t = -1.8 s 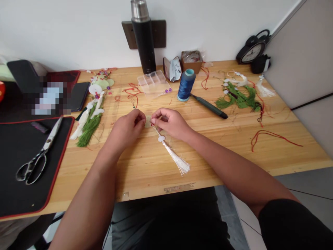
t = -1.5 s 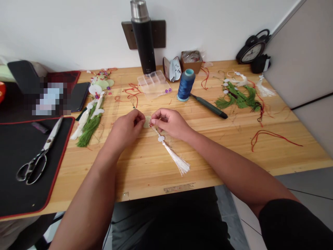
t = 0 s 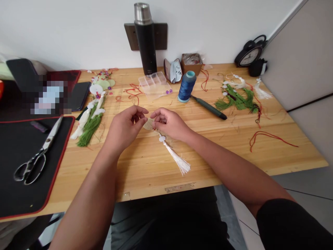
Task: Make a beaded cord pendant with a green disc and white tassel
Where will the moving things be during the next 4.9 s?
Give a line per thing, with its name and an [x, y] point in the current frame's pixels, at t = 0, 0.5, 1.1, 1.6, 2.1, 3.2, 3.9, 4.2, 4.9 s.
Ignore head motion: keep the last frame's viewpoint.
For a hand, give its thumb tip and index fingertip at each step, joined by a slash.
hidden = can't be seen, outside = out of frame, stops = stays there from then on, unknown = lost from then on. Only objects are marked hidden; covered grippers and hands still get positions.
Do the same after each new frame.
left hand: [146, 118]/[147, 114] [150, 119]/[151, 116] [153, 121]/[153, 118] [150, 119]/[153, 117] [152, 123]/[155, 117] [151, 123]/[150, 122] [152, 123]/[150, 127] stops

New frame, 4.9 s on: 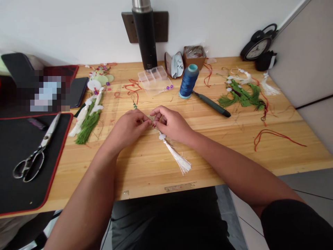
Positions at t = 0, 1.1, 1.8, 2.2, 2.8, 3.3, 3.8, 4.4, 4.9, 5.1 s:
right hand: [154, 124]/[151, 118] [155, 122]/[153, 125] [154, 124]/[154, 126] [156, 125]/[154, 126] [153, 125]/[155, 126] [153, 122]/[155, 125] [153, 120]/[155, 123] [155, 117]/[157, 121] [154, 127]/[160, 124] [153, 132]/[158, 126]

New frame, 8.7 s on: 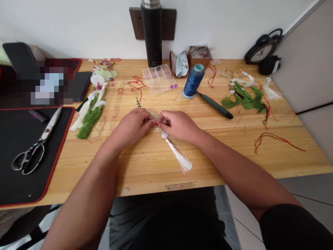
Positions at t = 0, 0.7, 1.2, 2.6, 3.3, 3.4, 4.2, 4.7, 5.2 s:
left hand: [154, 121]/[151, 126] [155, 121]/[152, 126] [155, 121]/[153, 126] [155, 121]/[152, 125] [149, 119]/[145, 124] [148, 119]/[144, 124] [144, 118]/[141, 123] [143, 115]/[140, 119] [142, 114]/[140, 118]
right hand: [162, 125]/[159, 125] [159, 124]/[159, 123] [155, 124]/[158, 123] [158, 120]/[160, 123] [161, 119]/[161, 122] [161, 119]/[161, 122] [163, 118]/[166, 120] stops

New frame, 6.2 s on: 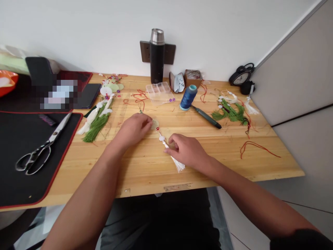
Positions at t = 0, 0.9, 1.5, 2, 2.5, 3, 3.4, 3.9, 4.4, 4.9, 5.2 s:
left hand: [151, 123]/[151, 127] [152, 122]/[151, 126] [152, 123]/[151, 127] [152, 123]/[151, 128] [152, 124]/[151, 128] [152, 123]/[150, 127] [152, 121]/[150, 125] [153, 123]/[151, 126] [149, 118]/[151, 117] [158, 123]/[158, 124] [158, 121]/[157, 124]
right hand: [166, 150]/[170, 146] [175, 155]/[177, 157] [174, 139]/[173, 138] [168, 138]/[167, 140] [168, 136]/[168, 140] [167, 139]/[167, 140] [167, 134]/[167, 133] [162, 126]/[162, 126] [162, 121]/[163, 121] [160, 124]/[161, 123] [162, 118]/[163, 119]

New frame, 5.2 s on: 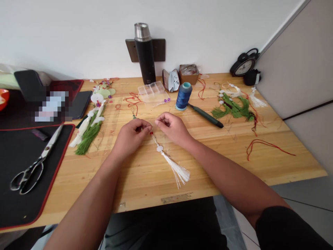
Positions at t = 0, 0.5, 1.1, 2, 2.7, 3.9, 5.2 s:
right hand: [155, 122]/[157, 124] [153, 128]/[155, 127] [155, 126]/[154, 127] [155, 130]/[155, 131] [156, 127]/[156, 128] [155, 129]/[156, 129] [153, 125]/[153, 125]

